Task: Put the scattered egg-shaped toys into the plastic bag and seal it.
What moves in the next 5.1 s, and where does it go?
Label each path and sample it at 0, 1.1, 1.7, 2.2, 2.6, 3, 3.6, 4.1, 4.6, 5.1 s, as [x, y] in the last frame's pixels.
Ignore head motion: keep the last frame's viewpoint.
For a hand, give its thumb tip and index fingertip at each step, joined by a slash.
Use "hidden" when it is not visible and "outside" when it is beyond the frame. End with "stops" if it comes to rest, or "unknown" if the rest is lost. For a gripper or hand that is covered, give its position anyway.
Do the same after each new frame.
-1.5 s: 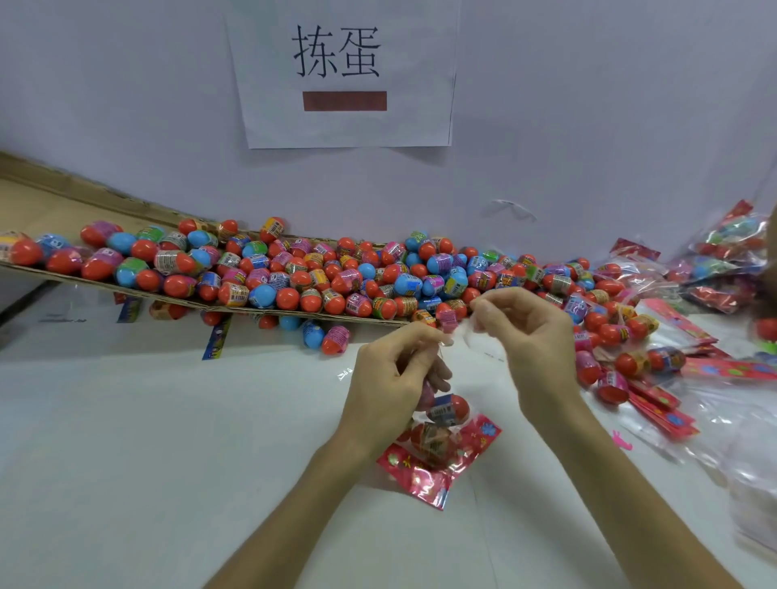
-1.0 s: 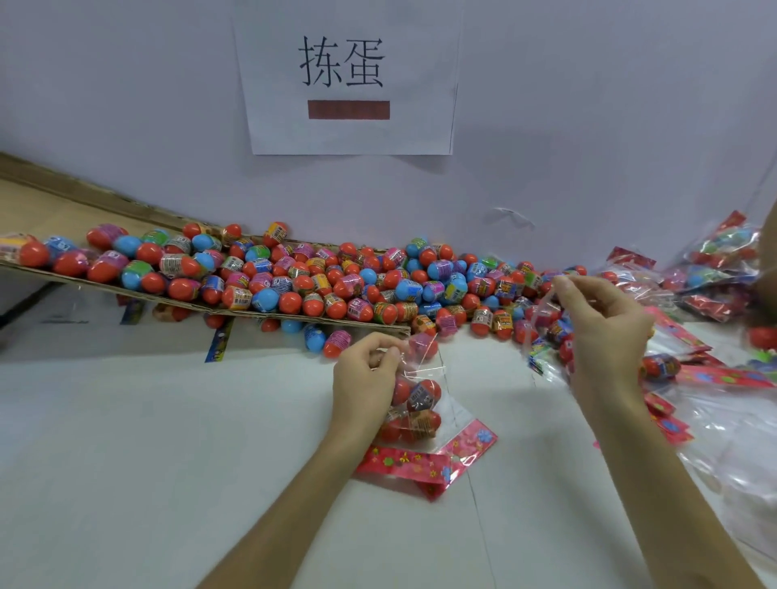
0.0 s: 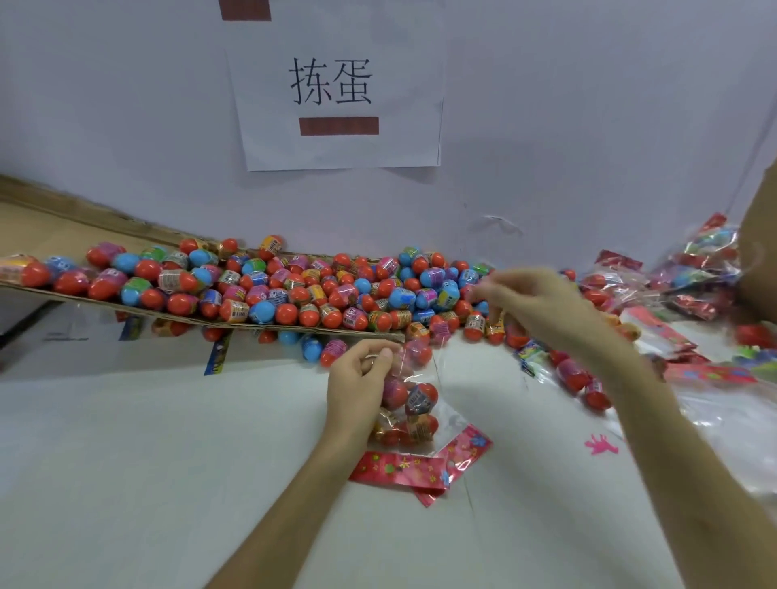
clear bag of toy eggs with red header: [406, 419] [415, 393] [424, 390] [432, 388] [432, 385] [435, 388] [445, 391] stops
left hand: [385, 348]/[399, 345] [384, 339]/[391, 328] [419, 346]/[428, 331] [415, 335]/[433, 323] [419, 344]/[429, 329] [427, 350]/[434, 339] [419, 359]/[418, 367] [423, 358]/[427, 354] [409, 364]/[406, 375] [433, 374]/[402, 370]
right hand: [479, 286]/[473, 302] [449, 343]/[436, 333] [451, 330]/[442, 321] [442, 347]/[437, 337] [435, 339]/[426, 333] [443, 345]/[439, 337] [461, 349]/[473, 357] [464, 342]/[472, 354] [466, 351]/[478, 359] [474, 333]/[476, 359]

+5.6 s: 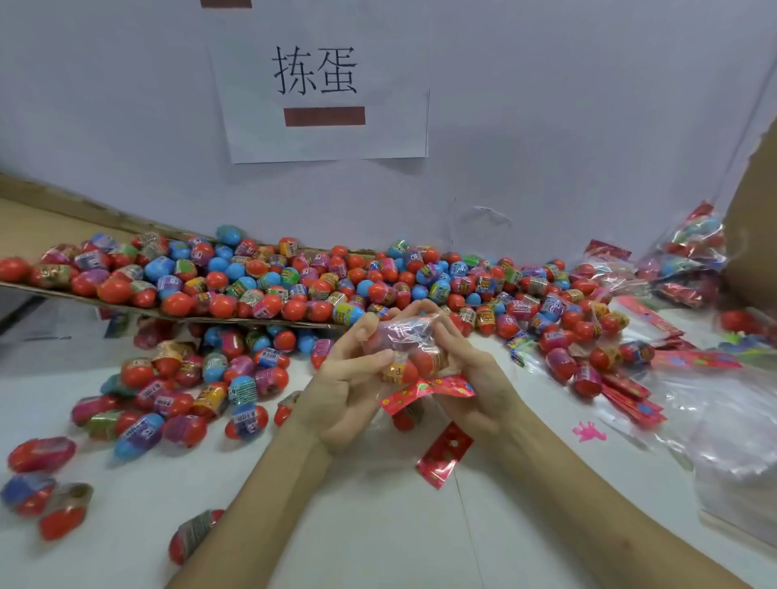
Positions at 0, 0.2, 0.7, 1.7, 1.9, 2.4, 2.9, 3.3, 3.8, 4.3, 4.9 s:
clear bag of toy eggs with red header: [414, 359] [406, 354] [398, 350] [397, 343] [412, 338] [440, 322] [427, 341] [417, 361] [420, 362] [424, 369] [419, 372]
left hand: [403, 356]/[388, 326] [400, 354]/[378, 326] [393, 349]/[373, 325] [397, 348]/[382, 299] [414, 350]/[392, 301] [413, 367]/[409, 325] [389, 315]/[400, 310] [395, 328]/[395, 330] [393, 325]/[397, 325] [413, 333]/[415, 331] [413, 342]/[420, 334]
right hand: [426, 321]/[407, 303] [423, 319]/[403, 314] [418, 329]/[401, 308] [427, 327]/[403, 334] [430, 325]/[417, 321] [456, 307]/[440, 300] [443, 317]/[446, 310] [434, 330]/[433, 331] [438, 319]/[437, 318] [433, 321]/[430, 319] [423, 334]/[425, 332]

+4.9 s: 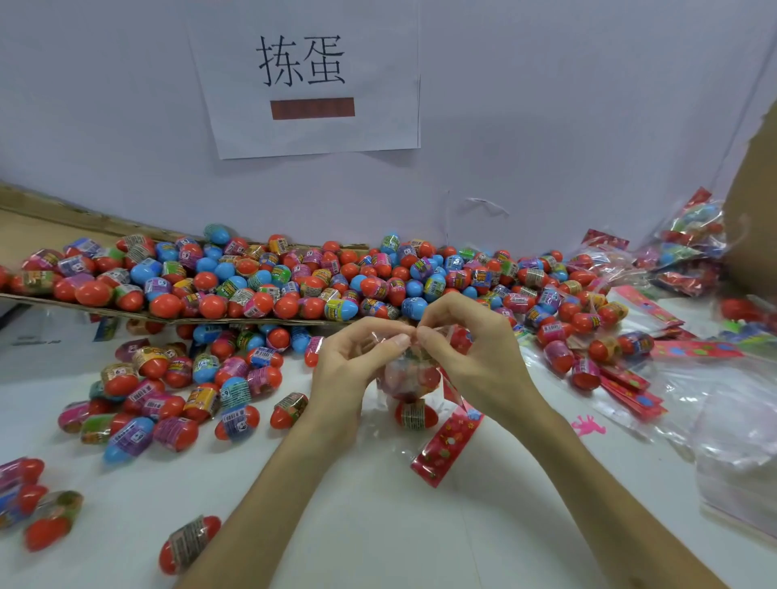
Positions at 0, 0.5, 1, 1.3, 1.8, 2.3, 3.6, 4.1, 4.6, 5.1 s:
clear bag of toy eggs with red header: [413, 369] [409, 380] [409, 377] [415, 359] [400, 342] [404, 354] [563, 185] [638, 224] stops
left hand: [406, 339]/[414, 331] [411, 348]/[412, 335] [412, 343]/[403, 307] [431, 349]/[396, 296] [397, 322]/[385, 300] [411, 337]/[411, 321] [367, 314]/[397, 315] [450, 356]/[460, 374] outside/[192, 430] [269, 435]/[207, 332]
right hand: [417, 330]/[418, 328] [417, 345]/[413, 344] [411, 332]/[407, 329] [433, 313]/[427, 312] [455, 310]/[446, 282] [415, 324]/[413, 314] [596, 245]/[582, 241] [483, 301]/[471, 296] [386, 540]/[368, 375] [290, 431]/[309, 316]

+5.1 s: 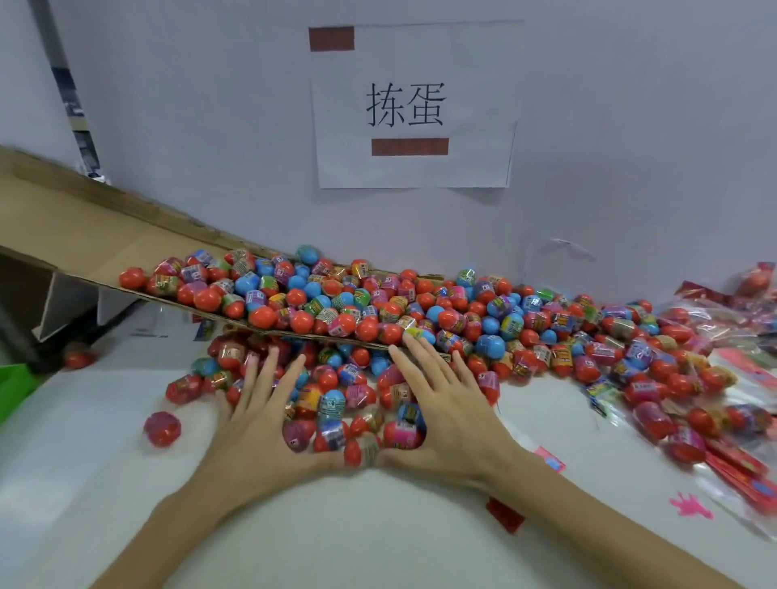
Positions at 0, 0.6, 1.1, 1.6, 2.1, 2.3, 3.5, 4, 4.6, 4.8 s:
clear plastic bag with red header: [522, 480] [522, 480] [522, 480] [522, 480] [522, 480] [522, 480] [458, 499] [446, 507] [477, 294] [512, 305]
large handful of toy eggs: [344, 419] [366, 391] [381, 401] [386, 256] [398, 286] [398, 286] hidden hidden hidden hidden
small handful of toy eggs: hidden hidden hidden [384, 431] [384, 431] [385, 430] [389, 430] [398, 423] [415, 247] [421, 268]
small handful of red toy eggs: hidden hidden hidden hidden [447, 412] [447, 412] [424, 417] [469, 406] [451, 241] [487, 278]
left hand: [350, 456]/[297, 346] [372, 405]/[361, 343] [399, 410]/[388, 374] [397, 260]/[381, 230] [395, 420]/[382, 343] [432, 471]/[408, 360] [402, 437]/[413, 401] [413, 428]/[412, 402] [415, 229]/[393, 194] [401, 251]/[384, 211]
right hand: [368, 455]/[392, 342] [372, 424]/[372, 353] [386, 415]/[381, 384] [390, 269]/[385, 238] [431, 282]/[431, 242] [420, 271]/[416, 252] [409, 429]/[399, 394] [453, 416]/[438, 385] [451, 211]/[450, 220] [510, 199]/[497, 198]

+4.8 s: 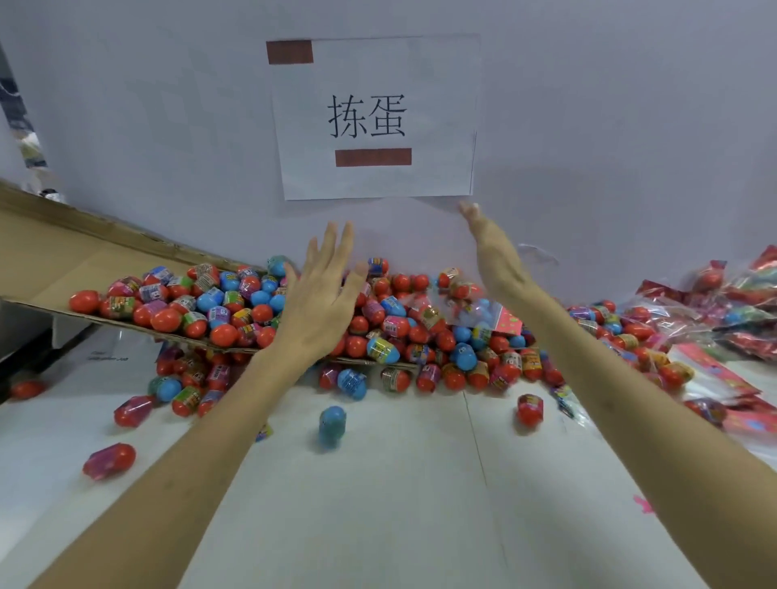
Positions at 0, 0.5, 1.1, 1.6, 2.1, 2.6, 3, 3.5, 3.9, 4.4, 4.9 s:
clear plastic bag with red header: [480, 313] [480, 313] [492, 313] [465, 351] [447, 353] [444, 362] [410, 330] [424, 353] [437, 364] [420, 342] [457, 373]
left hand: [365, 263]/[348, 223] [449, 587]/[450, 582] [425, 344]/[459, 373] [404, 371]/[415, 386] [407, 368]/[416, 377] [434, 385]/[432, 394] [443, 381]/[426, 409] [464, 390]/[423, 416] [446, 381]/[412, 412] [424, 384]/[444, 393] [415, 403]/[445, 360]
right hand: [471, 208]/[461, 207] [515, 345]/[530, 296] [509, 344]/[507, 323] [526, 374]/[509, 351] [499, 375]/[500, 332] [442, 403]/[444, 374] [444, 415]/[439, 374] [457, 400]/[451, 387] [483, 386]/[480, 394] [480, 386]/[475, 413] [481, 385]/[470, 387]

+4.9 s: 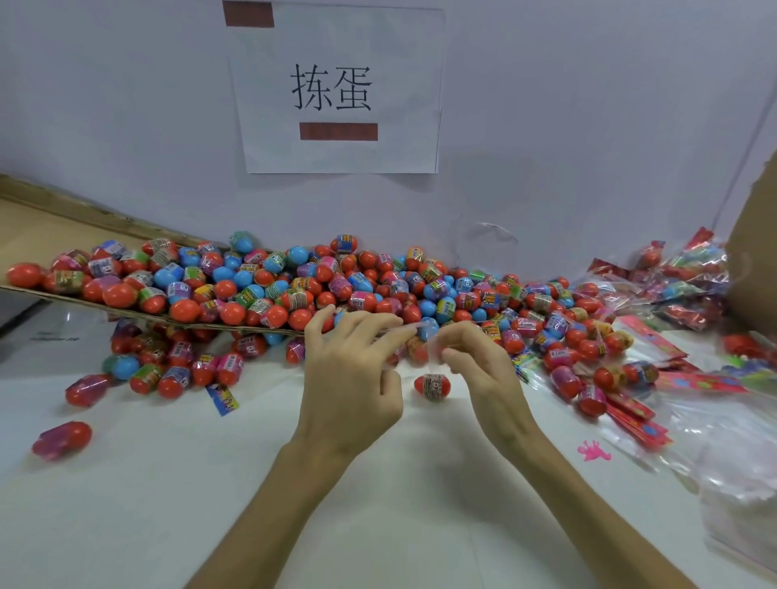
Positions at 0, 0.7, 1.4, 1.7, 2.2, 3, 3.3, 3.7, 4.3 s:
clear plastic bag with red header: [419, 340] [395, 327] [400, 325] [406, 324] [413, 334] [408, 328] [415, 334] [397, 322] [342, 302]
red toy egg with dark label: [432, 386] [408, 338] hidden hidden hidden hidden hidden hidden hidden
red toy egg with pink label: hidden hidden [494, 367] [468, 311] [403, 351] [408, 335] hidden hidden hidden
red toy egg with magenta label: hidden hidden hidden hidden hidden [483, 311] [423, 336] [395, 335] [348, 304]
left hand: [380, 371]/[409, 329] [408, 370]/[401, 324] [402, 354]/[391, 314] [415, 354]/[399, 315] [415, 354]/[403, 311] [435, 359]/[393, 294] [437, 366]/[408, 305] [414, 346]/[387, 293] [363, 309]/[328, 271]
right hand: [442, 352]/[432, 353] [423, 351]/[423, 342] [480, 373]/[474, 354] [455, 328]/[484, 301] [410, 357]/[404, 339] [472, 322]/[493, 304] [427, 350]/[441, 329] [422, 360]/[404, 332] [381, 415]/[373, 412]

